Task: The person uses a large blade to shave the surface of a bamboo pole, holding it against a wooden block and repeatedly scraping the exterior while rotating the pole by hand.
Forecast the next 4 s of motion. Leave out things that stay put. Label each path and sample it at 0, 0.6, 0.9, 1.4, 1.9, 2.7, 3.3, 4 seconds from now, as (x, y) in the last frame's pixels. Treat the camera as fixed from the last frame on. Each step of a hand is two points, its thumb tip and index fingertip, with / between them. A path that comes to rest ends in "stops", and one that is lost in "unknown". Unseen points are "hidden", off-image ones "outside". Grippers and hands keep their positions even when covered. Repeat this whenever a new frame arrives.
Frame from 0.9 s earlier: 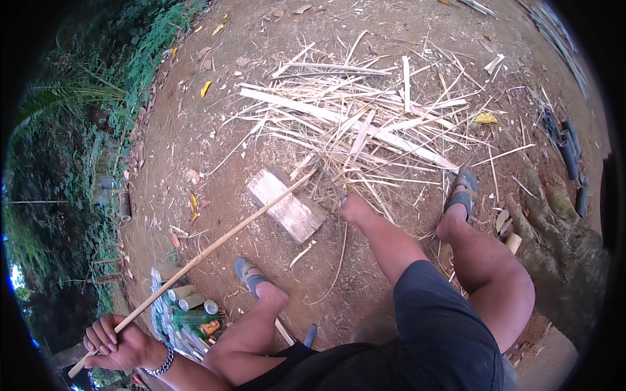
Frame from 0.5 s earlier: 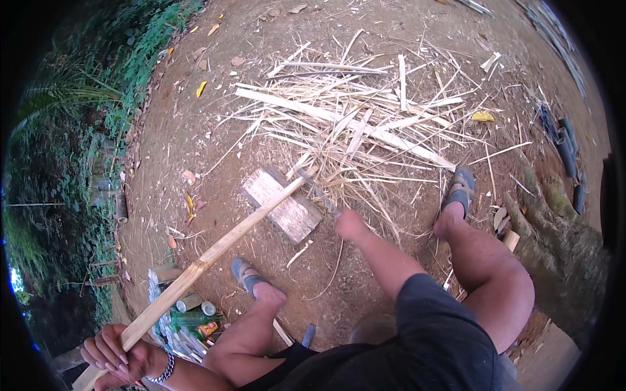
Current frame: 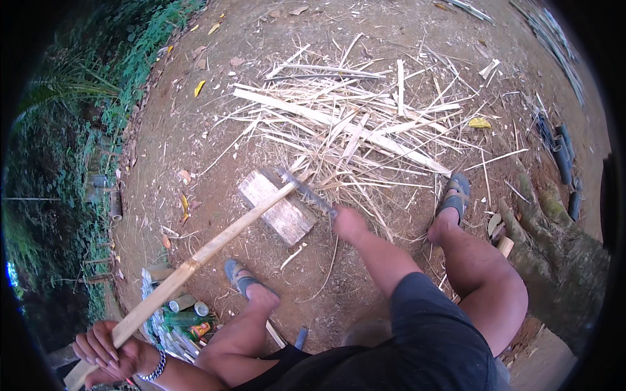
long bamboo strip: (192, 264) (181, 258) (183, 258) (186, 257) (181, 289) (193, 273) (192, 259) (186, 265)
machete with red handle: (309, 194) (322, 192) (329, 184) (340, 189) (210, 244) (283, 190) (327, 194) (236, 216)
left hand: (93, 386)/(95, 362) (71, 345)/(85, 341) (74, 343)/(89, 341) (81, 361)/(74, 330) (99, 386)/(102, 362) (97, 388)/(101, 364) (83, 368)/(92, 345) (92, 369)/(99, 345)
right hand: (341, 217)/(343, 212) (332, 215)/(333, 212) (344, 212)/(346, 210) (341, 228)/(344, 230) (279, 271)/(276, 258) (313, 230)/(312, 222) (334, 219)/(336, 213) (290, 244)/(289, 235)

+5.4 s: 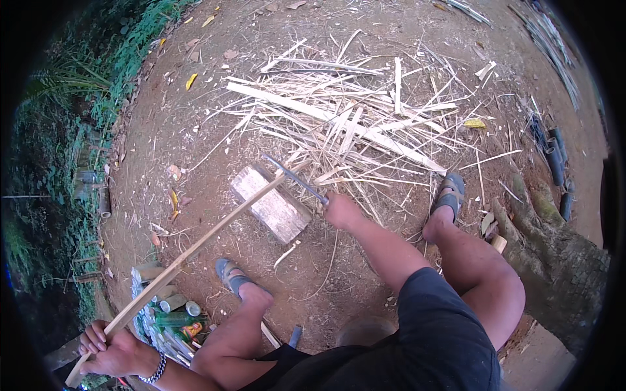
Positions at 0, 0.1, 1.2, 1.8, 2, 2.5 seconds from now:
machete with red handle: (298, 182) (332, 177) (324, 181) (321, 179) (304, 182) (333, 177)
left hand: (84, 372)/(90, 349) (82, 372)/(89, 350) (81, 357)/(88, 336) (81, 351)/(91, 333) (82, 350)/(92, 333) (84, 340)/(91, 322)

